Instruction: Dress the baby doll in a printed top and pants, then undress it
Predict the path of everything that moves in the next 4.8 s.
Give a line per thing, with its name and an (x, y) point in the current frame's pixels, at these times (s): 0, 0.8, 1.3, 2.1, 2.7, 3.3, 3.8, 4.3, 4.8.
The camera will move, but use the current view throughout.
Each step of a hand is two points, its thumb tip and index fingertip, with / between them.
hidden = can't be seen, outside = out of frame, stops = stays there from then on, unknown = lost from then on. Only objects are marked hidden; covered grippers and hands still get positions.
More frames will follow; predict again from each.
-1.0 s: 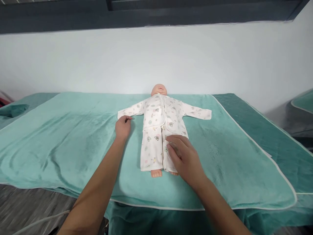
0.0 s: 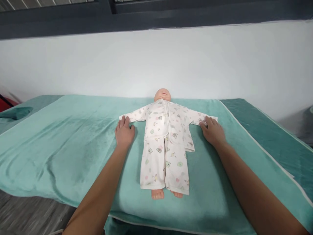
left hand: (132, 125)/(128, 116) (163, 98)/(165, 100) (162, 99)/(163, 100) (163, 99)/(165, 100) (164, 99)/(164, 99) (163, 99)/(163, 98) (162, 101)/(163, 97) (159, 101)/(166, 98) (159, 103)/(165, 101)
right hand: (202, 122)/(205, 117) (168, 103)/(171, 106) (168, 96)/(168, 100) (167, 98)/(165, 101) (167, 98)/(165, 100) (164, 101)/(164, 101) (163, 103)/(161, 98) (169, 101)/(166, 101) (171, 102)/(164, 104)

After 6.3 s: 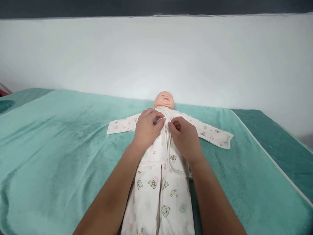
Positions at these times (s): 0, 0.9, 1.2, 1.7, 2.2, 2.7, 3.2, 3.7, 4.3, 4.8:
left hand: (163, 119)/(165, 120) (166, 117)/(168, 118) (166, 118)/(168, 117) (166, 119)/(168, 118) (167, 119)/(167, 116) (163, 119)/(164, 115) (163, 118)/(163, 115) (165, 123)/(165, 125) (167, 131)/(163, 131) (166, 131)/(163, 130)
right hand: (171, 123)/(172, 127) (174, 119)/(172, 122) (173, 120)/(171, 122) (171, 121)/(169, 123) (168, 123)/(165, 127) (166, 124)/(164, 126) (165, 125)/(163, 125) (170, 139)/(179, 142) (165, 126)/(175, 141) (166, 126)/(173, 142)

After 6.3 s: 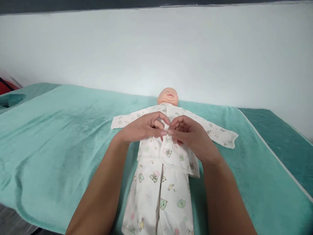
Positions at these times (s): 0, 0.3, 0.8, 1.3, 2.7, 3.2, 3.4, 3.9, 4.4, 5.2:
left hand: (168, 132)/(169, 125) (167, 139)/(168, 132) (151, 108)/(151, 109) (149, 106)/(148, 108) (155, 108)/(160, 105) (168, 113)/(175, 106) (167, 113)/(173, 106) (168, 112)/(172, 105) stops
right hand: (166, 131)/(172, 128) (168, 126)/(172, 126) (162, 135)/(165, 141) (158, 153)/(160, 160) (126, 170)/(133, 176) (150, 141)/(145, 147) (176, 118)/(173, 113) (171, 113)/(169, 109) unknown

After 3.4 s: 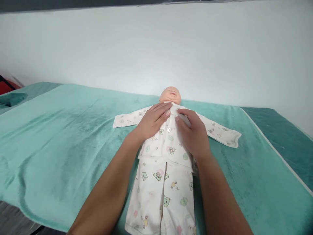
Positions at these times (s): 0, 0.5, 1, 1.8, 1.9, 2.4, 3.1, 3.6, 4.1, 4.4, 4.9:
left hand: (170, 112)/(176, 105) (170, 111)/(175, 104) (170, 111)/(174, 104) (168, 110)/(172, 104) (164, 108)/(168, 104) (132, 123)/(131, 113) (122, 135)/(120, 125) (119, 131)/(116, 119) (110, 125)/(112, 122) (114, 127)/(116, 120) (116, 126)/(116, 116)
right hand: (179, 117)/(175, 112) (174, 112)/(171, 108) unknown

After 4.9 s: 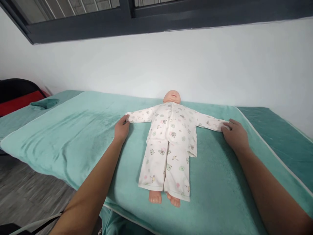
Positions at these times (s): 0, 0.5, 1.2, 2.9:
left hand: (129, 122)/(129, 114) (125, 122)/(126, 117) (138, 190)/(140, 178) unknown
right hand: (224, 127)/(220, 124) (230, 130)/(223, 127) (201, 178)/(200, 176) (209, 154)/(215, 167)

